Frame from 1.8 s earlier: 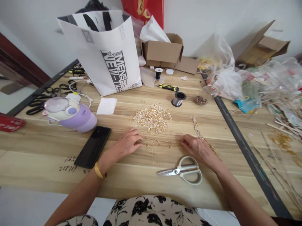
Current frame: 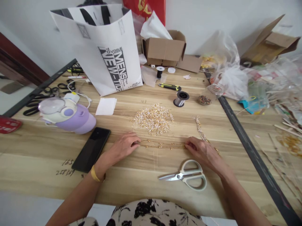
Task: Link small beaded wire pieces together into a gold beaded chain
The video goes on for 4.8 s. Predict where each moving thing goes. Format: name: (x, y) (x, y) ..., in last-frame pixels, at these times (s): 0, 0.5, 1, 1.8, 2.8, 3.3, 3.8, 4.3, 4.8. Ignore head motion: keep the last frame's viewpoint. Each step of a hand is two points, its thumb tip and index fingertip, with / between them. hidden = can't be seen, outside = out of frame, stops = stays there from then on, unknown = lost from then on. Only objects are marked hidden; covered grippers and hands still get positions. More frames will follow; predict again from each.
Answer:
white-handled scissors: (185, 176) (185, 176) (185, 176) (185, 176) (185, 176) (188, 178) (191, 182) (199, 169) (191, 158)
thin gold beaded chain: (161, 146) (160, 145) (163, 147) (165, 147) (166, 147) (169, 147) (169, 146) (168, 146) (164, 148)
left hand: (138, 143)/(139, 146) (138, 144)/(140, 146) (139, 146)/(137, 150) (142, 151)/(139, 156) (142, 152)/(140, 156) (156, 144)/(155, 146) (166, 139)/(169, 141) (166, 139)/(163, 142) (167, 139)/(165, 141)
right hand: (188, 145)/(189, 148) (186, 148)/(183, 150) (189, 148)/(186, 150) (192, 145)/(188, 148) (189, 146)/(187, 146) (195, 177)/(185, 171) (200, 183)/(184, 175) (200, 174)/(188, 160) (192, 162)/(184, 147)

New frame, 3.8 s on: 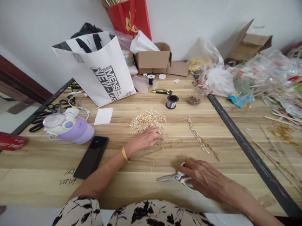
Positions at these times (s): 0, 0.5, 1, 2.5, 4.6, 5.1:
white-handled scissors: (183, 178) (188, 164) (182, 155) (177, 154) (170, 175) (174, 176)
thin gold beaded chain: (163, 147) (162, 147) (158, 149) (155, 150) (160, 147) (160, 147)
left hand: (160, 141)/(163, 142) (160, 141)/(158, 144) (160, 141)/(160, 143) (161, 142)/(160, 144) (128, 117)/(127, 119) (120, 120)/(121, 121)
right hand: (194, 179)/(178, 173) (192, 170)/(180, 158) (185, 159)/(177, 146) (177, 155)/(169, 148) (174, 179)/(174, 177) (173, 175)/(177, 174)

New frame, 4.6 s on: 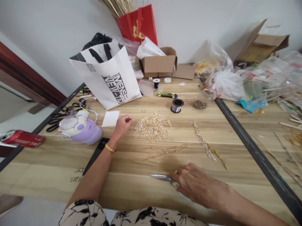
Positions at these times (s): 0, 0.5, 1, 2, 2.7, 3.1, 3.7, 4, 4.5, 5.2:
left hand: (134, 120)/(133, 122) (126, 123)/(127, 124) (127, 125)/(128, 127) (148, 140)/(139, 146) (149, 142)/(140, 147) stops

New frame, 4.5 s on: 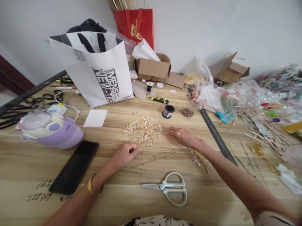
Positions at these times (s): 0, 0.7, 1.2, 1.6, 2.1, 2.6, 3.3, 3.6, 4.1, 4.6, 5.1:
left hand: (141, 148)/(130, 154) (141, 148)/(130, 155) (140, 148)/(130, 154) (142, 148)/(133, 155) (148, 154)/(148, 153) (147, 154)/(147, 158) (148, 158)/(147, 160) (147, 157)/(147, 158) (147, 162)/(145, 165) (146, 171)/(145, 173) (145, 175)/(144, 177)
right hand: (172, 135)/(172, 137) (171, 136)/(172, 139) (170, 136)/(169, 138) (162, 141)/(162, 144) (152, 154)/(150, 156) (150, 156)/(148, 158) (150, 157)/(149, 159) (150, 157)/(148, 159) (170, 120)/(162, 112) (166, 112)/(166, 104) unknown

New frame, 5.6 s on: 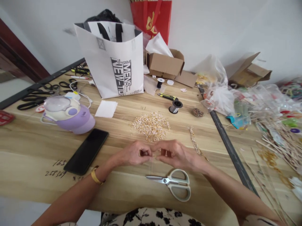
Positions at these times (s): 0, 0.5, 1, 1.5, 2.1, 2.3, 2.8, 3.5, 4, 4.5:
left hand: (151, 159)/(150, 161) (153, 154)/(150, 156) (152, 151)/(150, 153) (152, 151)/(150, 154) (151, 151)/(150, 154) (150, 146)/(149, 149) (149, 137)/(149, 139) (152, 139)/(151, 142) (152, 136)/(149, 137) (154, 138)/(150, 137)
right hand: (157, 155)/(152, 151) (155, 156)/(154, 155) (157, 152)/(154, 154) (158, 152)/(157, 156) (157, 151)/(156, 155) (158, 149)/(157, 153) (161, 142)/(160, 144) stops

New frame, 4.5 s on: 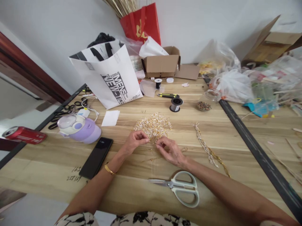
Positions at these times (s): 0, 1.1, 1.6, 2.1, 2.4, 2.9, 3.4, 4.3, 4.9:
thin gold beaded chain: (154, 159) (154, 159) (154, 159) (154, 159) (154, 159) (153, 159) (162, 151) stops
left hand: (151, 140)/(148, 140) (149, 139)/(149, 137) (141, 146)/(140, 147) (138, 158)/(139, 159) (139, 162)/(141, 164) (140, 162)/(141, 166) (140, 162)/(140, 166) (147, 164)/(145, 165) (148, 164)/(145, 164)
right hand: (158, 146)/(157, 148) (158, 146)/(157, 148) (158, 148)/(157, 149) (157, 149)/(156, 150) (157, 150)/(156, 151) (156, 152)/(155, 153) (152, 163)/(151, 164) stops

